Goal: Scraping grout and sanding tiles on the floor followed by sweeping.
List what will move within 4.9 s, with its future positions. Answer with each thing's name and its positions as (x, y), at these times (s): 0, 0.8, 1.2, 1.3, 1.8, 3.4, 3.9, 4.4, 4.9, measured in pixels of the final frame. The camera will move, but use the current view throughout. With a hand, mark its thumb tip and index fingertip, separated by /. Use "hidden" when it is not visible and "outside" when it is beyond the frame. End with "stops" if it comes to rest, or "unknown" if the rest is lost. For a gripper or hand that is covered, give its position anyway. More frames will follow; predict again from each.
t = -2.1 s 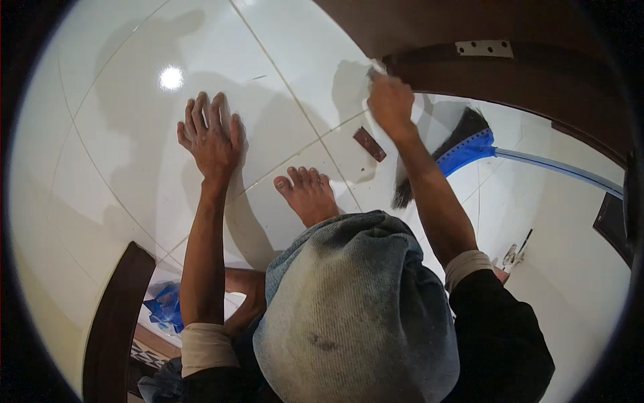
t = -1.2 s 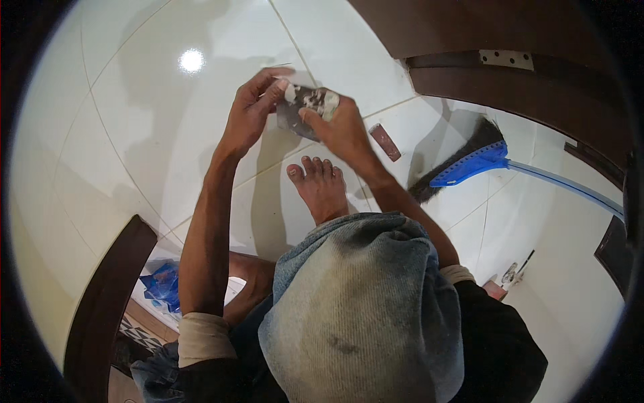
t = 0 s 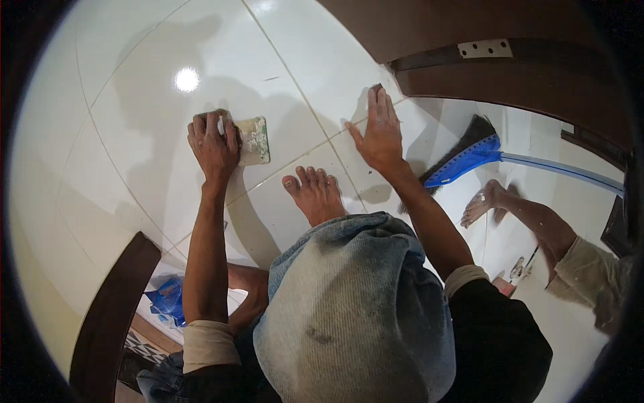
small reddish-brown sandpaper piece: (377, 91) (359, 89) (368, 92) (374, 83) (384, 77) (302, 70) (310, 75) (317, 81) (302, 64)
left hand: (228, 121)/(225, 113) (225, 116)/(220, 108) (222, 112)/(216, 104) (219, 110)/(213, 103) (211, 94)/(206, 84) (234, 280)/(219, 262) (241, 138)/(230, 123) (276, 218)/(265, 201) (314, 231)/(302, 219)
right hand: (350, 118)/(377, 85) (336, 124)/(355, 90) (345, 123)/(368, 88) (338, 115)/(365, 81) (351, 104)/(381, 73) (308, 75)/(293, 63) (283, 51)/(280, 51) (309, 68)/(312, 75) (293, 71)/(305, 66)

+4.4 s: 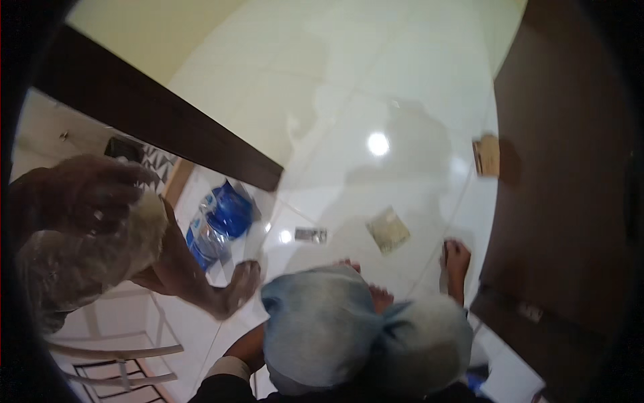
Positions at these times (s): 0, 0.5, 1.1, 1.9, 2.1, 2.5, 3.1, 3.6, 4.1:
small reddish-brown sandpaper piece: (446, 250) (451, 234) (442, 217) (447, 222) (442, 219) (451, 231) (443, 219) (446, 231) (433, 224)
left hand: (352, 275)/(359, 262) (346, 306)/(351, 294) (355, 296)/(357, 286) (359, 296)/(359, 281) (358, 297)/(359, 285) (358, 298)/(361, 284) (357, 300)/(358, 288) (366, 298)/(367, 288) (357, 292)/(357, 283)
right hand: (451, 239)/(447, 244) (444, 231)/(450, 236) (436, 221)/(448, 226) (436, 221)/(450, 226) (433, 220)/(448, 226) (441, 228)/(455, 236) (438, 222)/(451, 232) (439, 228)/(452, 236) (433, 225)/(446, 234)

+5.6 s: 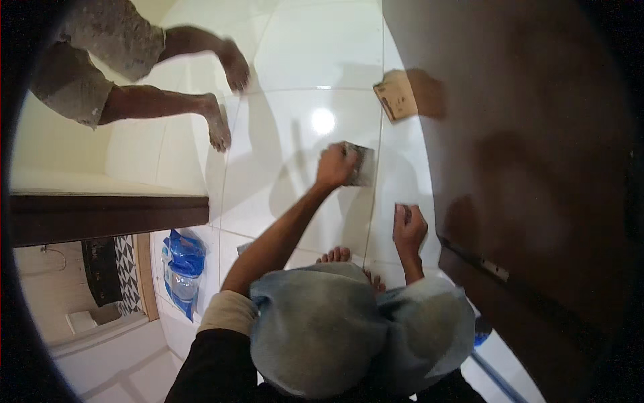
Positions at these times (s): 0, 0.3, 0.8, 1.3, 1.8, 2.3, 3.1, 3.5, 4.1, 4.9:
square metal scraper blade: (357, 165) (391, 159) (396, 160) stops
small reddish-brown sandpaper piece: (404, 213) (406, 221) (406, 221) (404, 222) (392, 179) (378, 81) (381, 74) (385, 38) (378, 28) (371, 23)
left hand: (358, 152)/(353, 154) (382, 145)/(380, 150) (384, 152)/(378, 147) (391, 161)/(382, 151) (338, 130)/(329, 118) (306, 87)/(285, 79) (303, 92)/(284, 80) unknown
right hand: (402, 206)/(406, 211) (402, 216)/(408, 218) (402, 218)/(409, 217) (400, 220)/(407, 214) (389, 181)/(392, 170) (373, 88)/(376, 84) (360, 87)/(376, 65) (361, 56)/(380, 37) (352, 49)/(370, 29) (347, 42)/(369, 23)

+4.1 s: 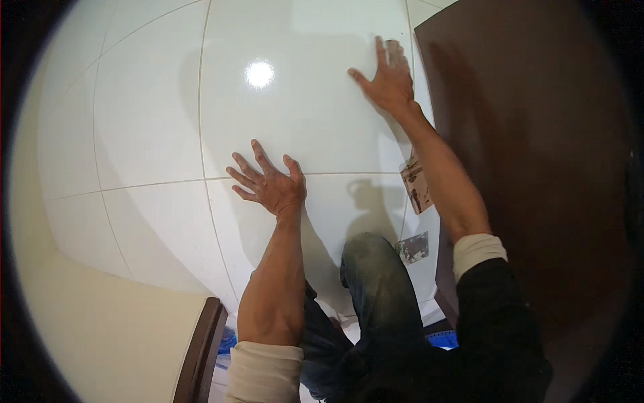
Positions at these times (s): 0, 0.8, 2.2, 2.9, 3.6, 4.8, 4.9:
small reddish-brown sandpaper piece: (392, 47) (376, 31) (348, 28) outside outside outside outside
right hand: (346, 79)/(375, 44) (334, 59)/(368, 25) (324, 63)/(350, 24) outside outside outside outside

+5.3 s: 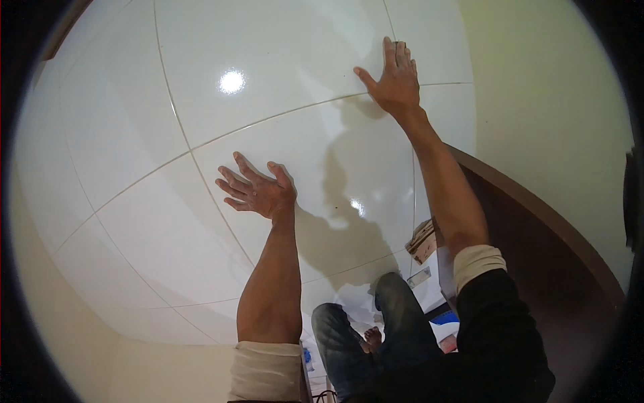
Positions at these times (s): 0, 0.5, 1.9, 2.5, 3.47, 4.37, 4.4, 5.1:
small reddish-brown sandpaper piece: (399, 47) (402, 46) (392, 59) (384, 67) outside (159, 51) (159, 47) (168, 23)
left hand: (268, 164)/(232, 156) (271, 162)/(235, 153) (266, 166)/(231, 159) (263, 168)/(227, 161) (274, 173)/(238, 162) (285, 169)/(249, 156) (285, 168)/(248, 156) (290, 160)/(254, 147)
right hand: (357, 77)/(391, 46) (360, 75)/(397, 47) (355, 84)/(390, 53) (348, 83)/(385, 54) (233, 33)/outside (161, 87)/(155, 41) (161, 83)/(156, 36) (174, 66)/(167, 27)

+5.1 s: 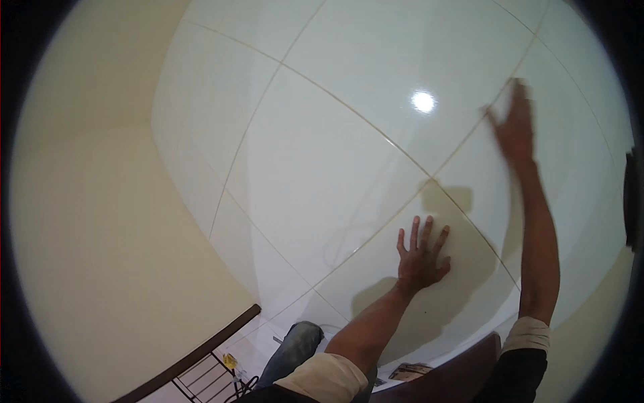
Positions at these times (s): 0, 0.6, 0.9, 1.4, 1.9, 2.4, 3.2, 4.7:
small reddish-brown sandpaper piece: (516, 85) (479, 113) (507, 84) (466, 155) (500, 259) (415, 295) (384, 364) (348, 377)
left hand: (446, 259)/(445, 227) (441, 258)/(439, 226) (441, 255)/(440, 224) (439, 251)/(437, 219) (375, 255)/(369, 233) (313, 291)/(300, 274) (320, 283)/(301, 264) (369, 369)/(385, 367)
right hand: (482, 109)/(511, 83) (458, 144)/(486, 106) (456, 111)/(487, 82) (457, 179)/(485, 150) (457, 253)/(490, 251) (389, 306)/(417, 303) (352, 348)/(375, 357) (345, 379)/(351, 381)

